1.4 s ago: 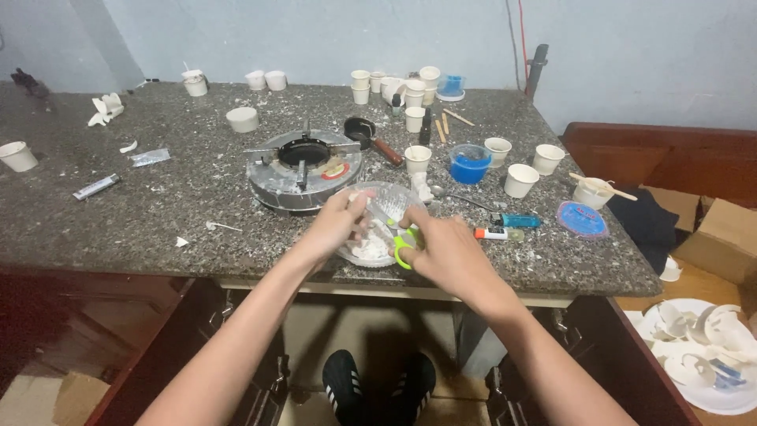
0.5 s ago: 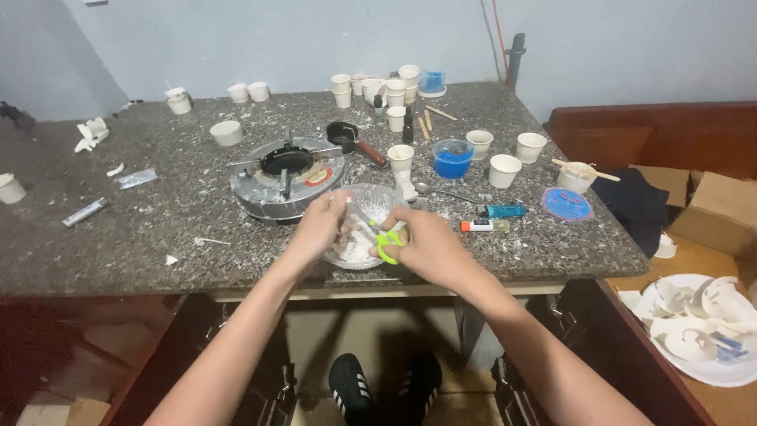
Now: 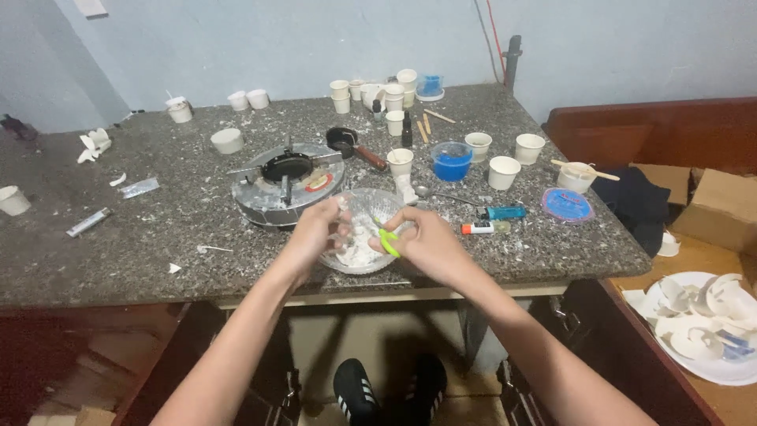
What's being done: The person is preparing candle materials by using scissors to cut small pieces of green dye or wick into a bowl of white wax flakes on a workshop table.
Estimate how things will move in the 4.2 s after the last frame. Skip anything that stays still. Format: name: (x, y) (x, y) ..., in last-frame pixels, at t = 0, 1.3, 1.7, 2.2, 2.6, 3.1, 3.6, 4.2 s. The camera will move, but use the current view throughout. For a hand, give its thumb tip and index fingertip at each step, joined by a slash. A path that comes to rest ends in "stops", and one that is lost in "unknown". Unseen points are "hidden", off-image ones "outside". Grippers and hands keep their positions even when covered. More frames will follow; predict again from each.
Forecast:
green-handled scissors: (382, 233) (374, 239) (375, 245) (380, 236) (378, 234) (372, 240) (371, 242) (375, 248)
left hand: (334, 203)/(351, 206) (353, 207)/(349, 207) (342, 207)/(352, 210) (348, 206)/(353, 197) (346, 204)/(356, 210) (351, 208)/(355, 215) stops
right hand: (380, 245)/(386, 234) (381, 259)/(385, 235) (376, 263)/(389, 240) (379, 258)/(390, 241) (376, 254)/(386, 237) (374, 254)/(381, 236) (376, 259)/(381, 236) (379, 262)/(387, 245)

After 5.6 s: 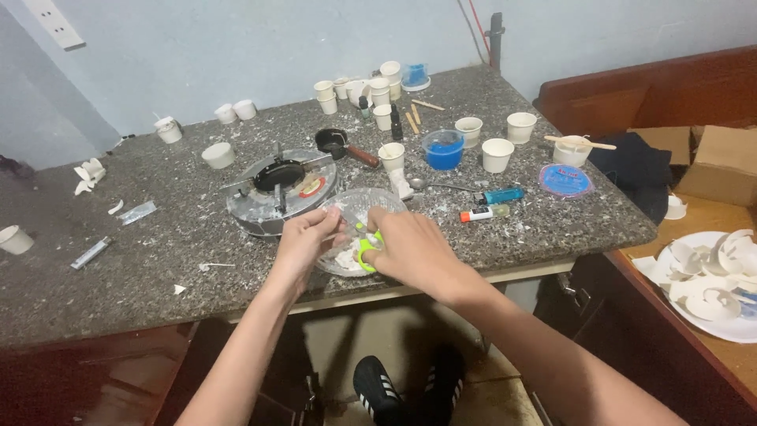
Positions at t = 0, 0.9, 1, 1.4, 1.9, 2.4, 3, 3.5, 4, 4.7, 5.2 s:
green-handled scissors: (364, 238) (370, 243) (370, 242) (385, 230) (369, 232) (371, 229) (374, 232) stops
left hand: (341, 209)/(346, 217) (342, 218)/(334, 213) (338, 217)/(331, 211) (322, 207)/(333, 204) (315, 206)/(332, 205) (334, 208)/(340, 220) (333, 209)/(341, 217) (336, 212)/(346, 211) (333, 211)/(338, 214) (316, 203)/(338, 214) (321, 200)/(345, 197)
right hand: (367, 253)/(374, 235) (380, 255)/(384, 236) (382, 256)/(383, 236) (395, 249)/(392, 230) (377, 250)/(373, 231) (386, 248)/(374, 227) (388, 251)/(372, 226) (384, 252)/(375, 229) (384, 251)/(369, 225) (384, 252)/(379, 234) (377, 254)/(377, 235)

